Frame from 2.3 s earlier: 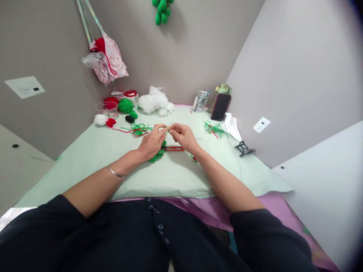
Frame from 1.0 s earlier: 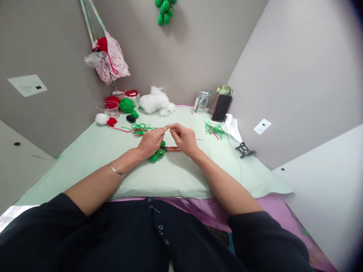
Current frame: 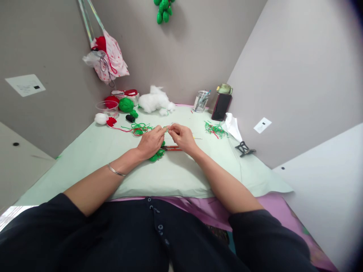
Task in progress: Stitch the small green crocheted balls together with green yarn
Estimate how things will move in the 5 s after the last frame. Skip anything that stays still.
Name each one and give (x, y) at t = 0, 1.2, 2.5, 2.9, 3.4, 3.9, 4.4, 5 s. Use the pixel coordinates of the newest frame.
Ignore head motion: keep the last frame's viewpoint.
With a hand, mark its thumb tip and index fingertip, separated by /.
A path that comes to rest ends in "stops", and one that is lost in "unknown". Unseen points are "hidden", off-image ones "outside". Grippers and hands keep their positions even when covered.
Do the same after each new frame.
small green crocheted ball with yarn tail: (163, 144) (164, 144) (163, 142) (164, 141) (163, 141) (168, 132) (167, 131) (167, 140)
left hand: (162, 135)/(169, 130) (164, 136)/(170, 133) (161, 130)/(156, 130) (160, 129)/(157, 129) (165, 130)/(161, 132) (159, 123)/(156, 125) (150, 119)/(148, 121) (167, 135)/(168, 137)

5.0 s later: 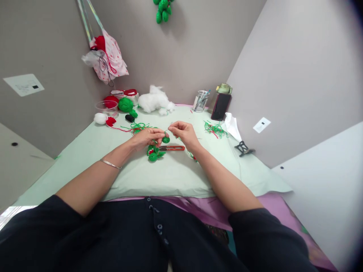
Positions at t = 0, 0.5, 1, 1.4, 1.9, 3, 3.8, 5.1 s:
small green crocheted ball with yarn tail: (166, 140) (163, 144) (160, 142) (165, 142) (163, 145) (173, 144) stops
cluster of green crocheted balls: (154, 153) (154, 153) (154, 153) (154, 153) (154, 153) (153, 145) (158, 138) (163, 135)
thin metal sewing needle: (168, 128) (171, 126) (182, 119) (169, 130) (175, 122) (169, 127) (168, 128) (169, 125)
left hand: (166, 135)/(167, 137) (168, 141)/(166, 140) (168, 140)/(164, 138) (171, 134)/(171, 135) (170, 139)/(169, 139) (157, 135)/(155, 132) (160, 125)/(156, 133) (164, 137)/(167, 136)
right hand: (168, 128)/(170, 129) (172, 124)/(174, 127) (182, 116)/(184, 120) (168, 127)/(171, 130) (177, 119)/(179, 125) (170, 128)/(172, 130) (168, 131)/(169, 132) (171, 126)/(172, 127)

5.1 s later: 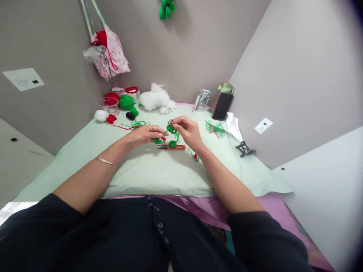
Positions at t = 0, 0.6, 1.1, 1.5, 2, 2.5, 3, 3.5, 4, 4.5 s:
cluster of green crocheted balls: (164, 134) (162, 139) (162, 139) (162, 139) (162, 139) (161, 139) (160, 138) (161, 141) (166, 145) (161, 148)
thin metal sewing needle: (171, 123) (172, 124) (168, 130) (167, 131) (167, 131) (166, 131) (166, 131) (168, 129) (170, 127) (172, 125)
right hand: (172, 124)/(173, 126) (173, 126)/(174, 125) (169, 128)/(170, 130) (168, 129)/(168, 132) (169, 130)/(168, 131) (168, 131)/(166, 133) (169, 129)/(166, 133) (170, 126)/(166, 128) (166, 133)/(161, 132) (171, 125)/(173, 127)

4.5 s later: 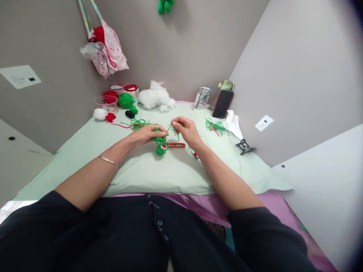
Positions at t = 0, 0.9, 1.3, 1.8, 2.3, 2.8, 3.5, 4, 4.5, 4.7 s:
small green crocheted ball with yarn tail: hidden (167, 145) (166, 146) (167, 145) (158, 132) (162, 124) (170, 145) (166, 143) (166, 137) (167, 135)
cluster of green crocheted balls: (161, 147) (159, 146) (158, 147) (159, 149) (157, 140) (155, 137) (157, 149) (160, 149) (159, 144) (160, 144)
thin metal sewing needle: (172, 123) (176, 120) (175, 120) (178, 119) (178, 117) (183, 112) stops
left hand: (168, 134)/(166, 135) (169, 137)/(166, 141) (168, 138)/(167, 143) (168, 138)/(166, 141) (163, 128)/(163, 128) (163, 131)/(163, 129) (167, 144)/(168, 141) (165, 149)/(168, 140) (165, 143)/(170, 134) (167, 140)/(168, 134)
right hand: (171, 123)/(172, 125) (176, 117)/(179, 123) (176, 116)/(179, 123) (178, 115)/(181, 120) (178, 119)/(180, 117) (182, 113)/(184, 112) (179, 118)/(181, 114) (180, 118)/(183, 114) stops

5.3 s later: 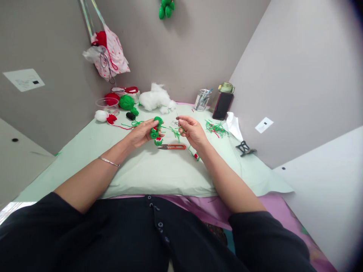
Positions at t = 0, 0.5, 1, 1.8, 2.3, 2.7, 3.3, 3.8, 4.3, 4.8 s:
small green crocheted ball with yarn tail: (158, 121) (159, 121) (161, 123) (162, 125) (162, 126) (163, 126) (165, 132) (166, 137) (169, 135) (164, 129)
cluster of green crocheted balls: (156, 136) (154, 138) (156, 138) (159, 139) (158, 139) (158, 139) (157, 141) (155, 145) (160, 148) (153, 142)
thin metal sewing needle: (176, 118) (172, 122) (166, 129) (166, 130) (165, 130) (165, 131) (166, 127) (170, 127) (172, 124) (183, 116)
left hand: (161, 121)/(162, 124) (162, 121)/(162, 125) (160, 121)/(165, 127) (160, 124)/(163, 123) (162, 124)/(163, 126) (163, 124)/(163, 127) (168, 128)/(163, 133) (170, 132)/(163, 137) (172, 137)/(171, 137) (165, 127)/(165, 133)
right hand: (178, 120)/(178, 119) (173, 125)/(173, 125) (168, 130)/(168, 131) (167, 131)/(168, 132) (168, 131)/(167, 131) (168, 131)/(167, 131) (167, 130)/(169, 131) (171, 127)/(172, 129) (175, 118)/(178, 123) (183, 115)/(184, 116)

